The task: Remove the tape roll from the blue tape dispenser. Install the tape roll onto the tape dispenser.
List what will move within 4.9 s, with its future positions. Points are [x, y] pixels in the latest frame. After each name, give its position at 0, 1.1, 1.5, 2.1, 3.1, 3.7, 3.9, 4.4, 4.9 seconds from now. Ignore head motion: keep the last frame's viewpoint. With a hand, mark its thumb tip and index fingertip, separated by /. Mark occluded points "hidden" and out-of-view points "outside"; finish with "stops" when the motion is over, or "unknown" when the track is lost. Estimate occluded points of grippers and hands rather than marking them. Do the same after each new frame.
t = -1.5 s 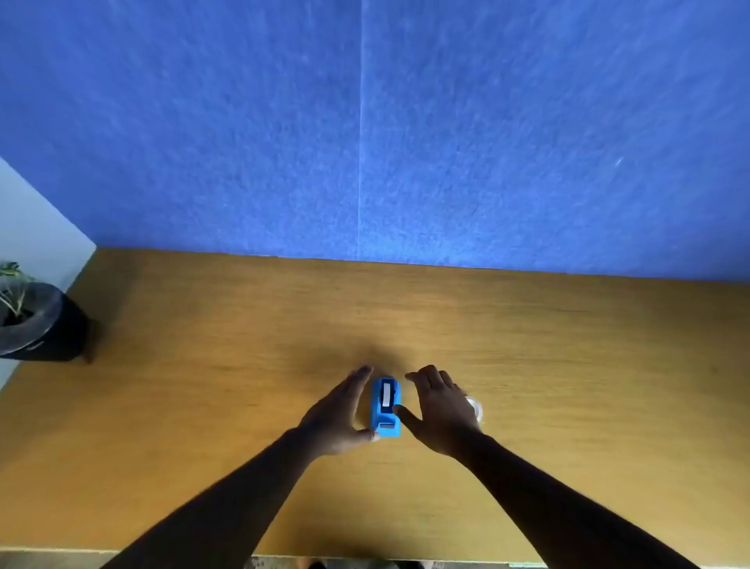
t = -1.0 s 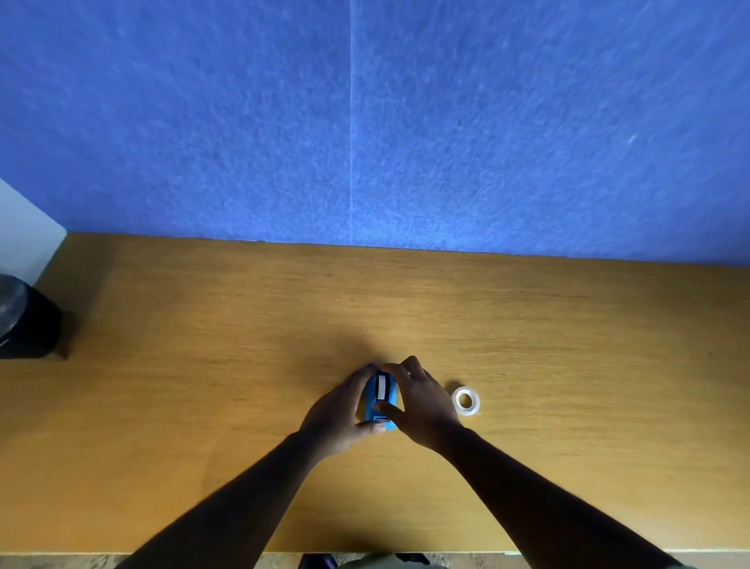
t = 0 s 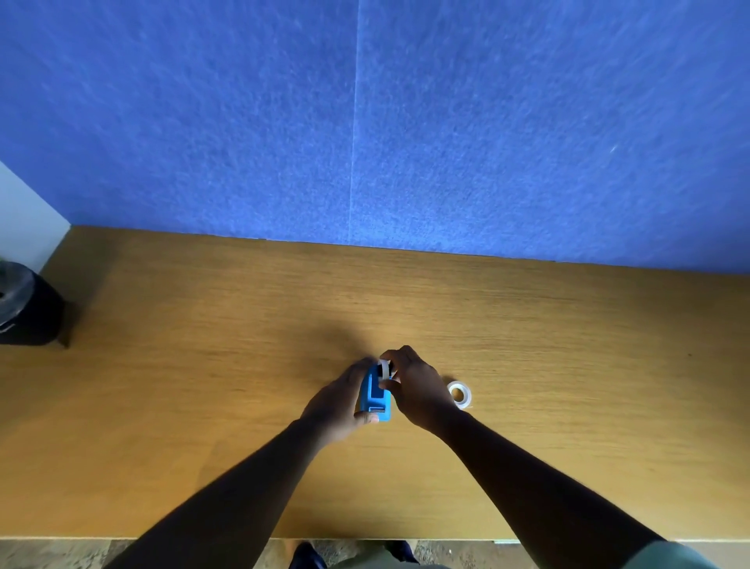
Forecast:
blue tape dispenser: [376, 395] [414, 425] stops
thin white tape roll: [384, 370] [396, 381] [398, 384] [405, 394] [432, 415] stops
clear tape roll: [458, 394] [458, 394] [458, 394] hidden hidden [455, 395] [457, 395] [452, 389] [443, 380]
black dispenser spindle: [382, 371] [398, 384] [400, 387] [429, 385] [447, 393] [404, 395] [397, 395] [399, 389] [418, 382]
left hand: [374, 419]/[375, 358] [396, 380]/[390, 373] [394, 382]/[391, 380] [398, 387]/[395, 383] [445, 412]/[448, 373] [402, 406]/[407, 386] [392, 405]/[400, 386] [397, 398]/[401, 380] [420, 390]/[418, 373]
right hand: [382, 380]/[382, 354] [403, 385]/[394, 375] [401, 387]/[398, 373] [433, 378]/[428, 378] [446, 400]/[450, 386] [463, 399]/[459, 387] [467, 415]/[457, 379] [448, 408]/[450, 378] [430, 398]/[442, 366]

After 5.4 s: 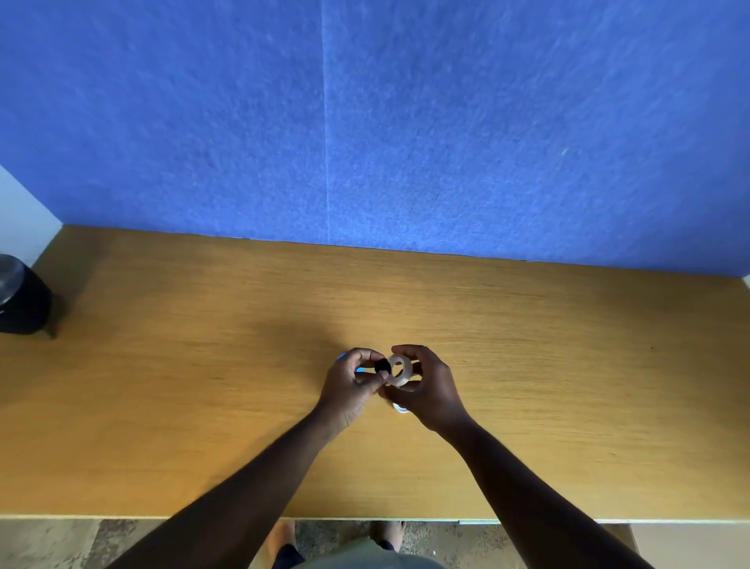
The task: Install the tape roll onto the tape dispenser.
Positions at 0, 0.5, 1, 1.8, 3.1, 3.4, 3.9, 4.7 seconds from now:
clear tape roll: [398, 371] [388, 365] [381, 366] [377, 366] [371, 360] [370, 363] [363, 365] [344, 362]
black dispenser spindle: [382, 367] [375, 364] [372, 365] [370, 366] [368, 360] [368, 362] [360, 363] [342, 361]
left hand: [386, 375]/[383, 361] [381, 371]/[377, 361] [379, 372]/[375, 359] [370, 374]/[370, 352] [363, 371]/[364, 353] [363, 373]/[364, 353] [354, 372]/[355, 352] [338, 370]/[335, 349]
right hand: [379, 392]/[396, 351] [399, 390]/[391, 342] [388, 367]/[383, 346] [385, 371]/[382, 348] [378, 373]/[382, 354] [380, 372]/[377, 353] [374, 376]/[374, 349] [349, 373]/[344, 342]

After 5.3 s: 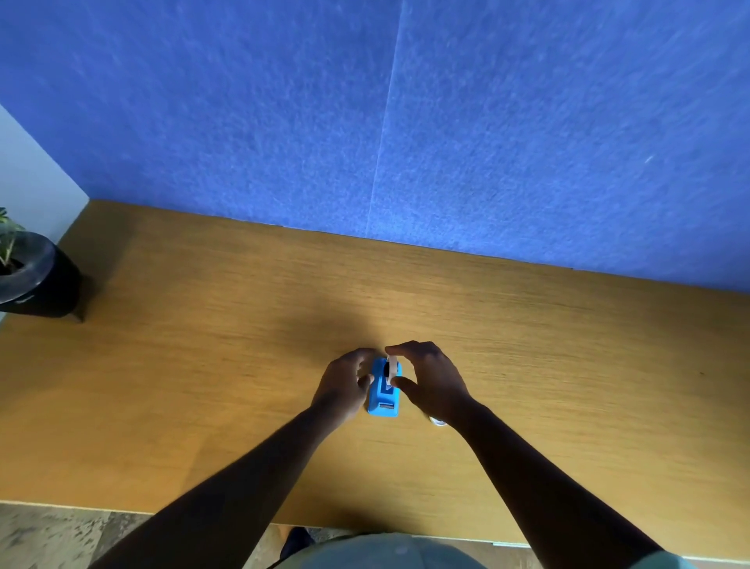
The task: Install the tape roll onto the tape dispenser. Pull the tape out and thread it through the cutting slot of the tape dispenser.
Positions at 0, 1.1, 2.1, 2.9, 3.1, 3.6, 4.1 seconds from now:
left hand: [372, 376]/[375, 348] [376, 374]/[378, 351] [394, 369]/[392, 347] [389, 360]/[392, 360] [389, 361]/[392, 360] [386, 357]/[392, 354] [393, 369]/[393, 358]
right hand: [393, 379]/[388, 345] [391, 381]/[388, 351] [398, 380]/[390, 351] [387, 384]/[392, 402] [381, 389]/[393, 402] [389, 391]/[392, 394] [386, 393]/[387, 399]

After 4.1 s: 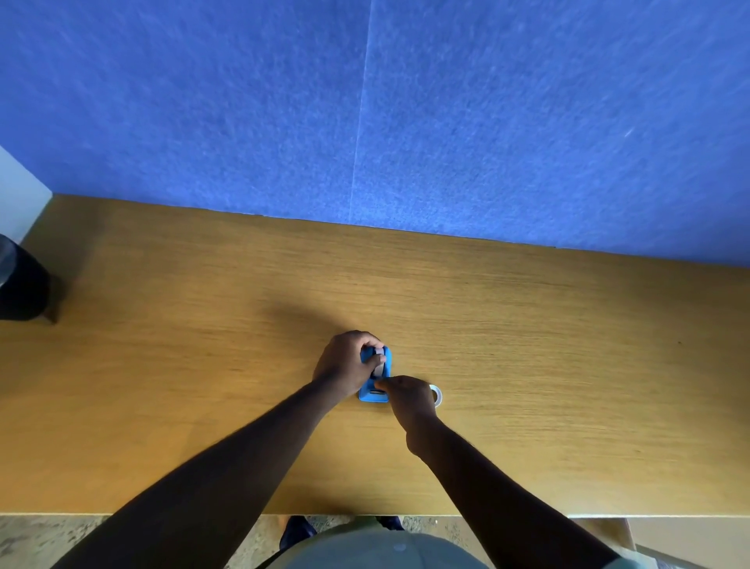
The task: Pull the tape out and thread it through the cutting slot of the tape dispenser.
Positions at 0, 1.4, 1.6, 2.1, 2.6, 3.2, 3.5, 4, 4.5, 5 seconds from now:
left hand: [382, 355]/[382, 345] [380, 347]/[378, 342] [380, 348]/[379, 343] [380, 346]/[378, 342] [379, 346]/[379, 345] [381, 350]/[379, 344] [365, 378]/[377, 343] [370, 403]/[375, 343] stops
right hand: [376, 379]/[377, 385] [381, 382]/[399, 382] [381, 384]/[381, 383] [381, 384]/[379, 381] [377, 383]/[380, 390] [378, 386]/[378, 395] [379, 389]/[376, 397] [376, 394]/[373, 402] [376, 405]/[372, 411] [375, 401]/[371, 408]

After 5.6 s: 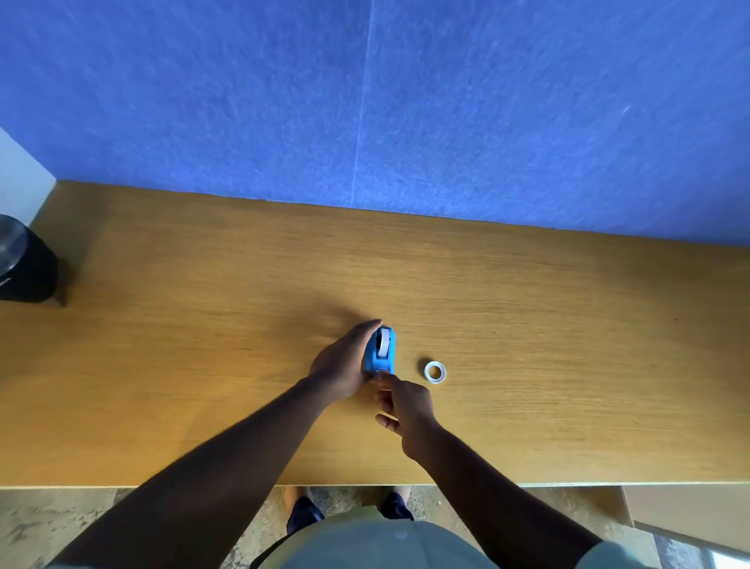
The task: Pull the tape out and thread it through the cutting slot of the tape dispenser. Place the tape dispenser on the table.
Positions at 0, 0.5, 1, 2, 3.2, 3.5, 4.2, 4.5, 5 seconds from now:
clear tape roll: [384, 343] [384, 343] [383, 343] [380, 331] [383, 319] [387, 322] [386, 338] [385, 340] [383, 345]
black dispenser spindle: [380, 343] [380, 343] [379, 345] [379, 331] [379, 319] [382, 324] [382, 338] [381, 341] [379, 345]
left hand: [373, 377]/[379, 318] [376, 379]/[380, 318] [374, 379]/[378, 321] [362, 355]/[368, 311] [386, 331]/[382, 297] [389, 338]/[378, 298] [383, 387]/[371, 319] [381, 386]/[371, 322] [378, 387]/[374, 325]
right hand: [378, 377]/[374, 386] [395, 384]/[397, 376] [382, 335]/[393, 351] [385, 325]/[394, 337] [410, 320]/[401, 320] [383, 309]/[392, 314] [385, 327]/[392, 326] stops

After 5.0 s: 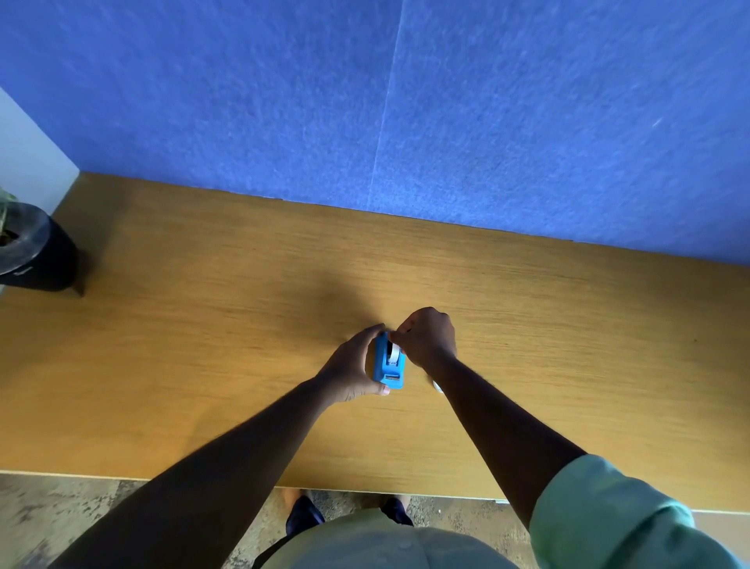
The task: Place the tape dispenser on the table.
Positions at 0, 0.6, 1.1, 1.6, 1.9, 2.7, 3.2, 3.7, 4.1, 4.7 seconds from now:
right hand: [393, 335]/[403, 336] [405, 330]/[412, 353] [394, 357]/[404, 377] [404, 370]/[403, 380] [404, 357]/[402, 372] [397, 376]/[397, 381] [395, 376]/[394, 391] stops

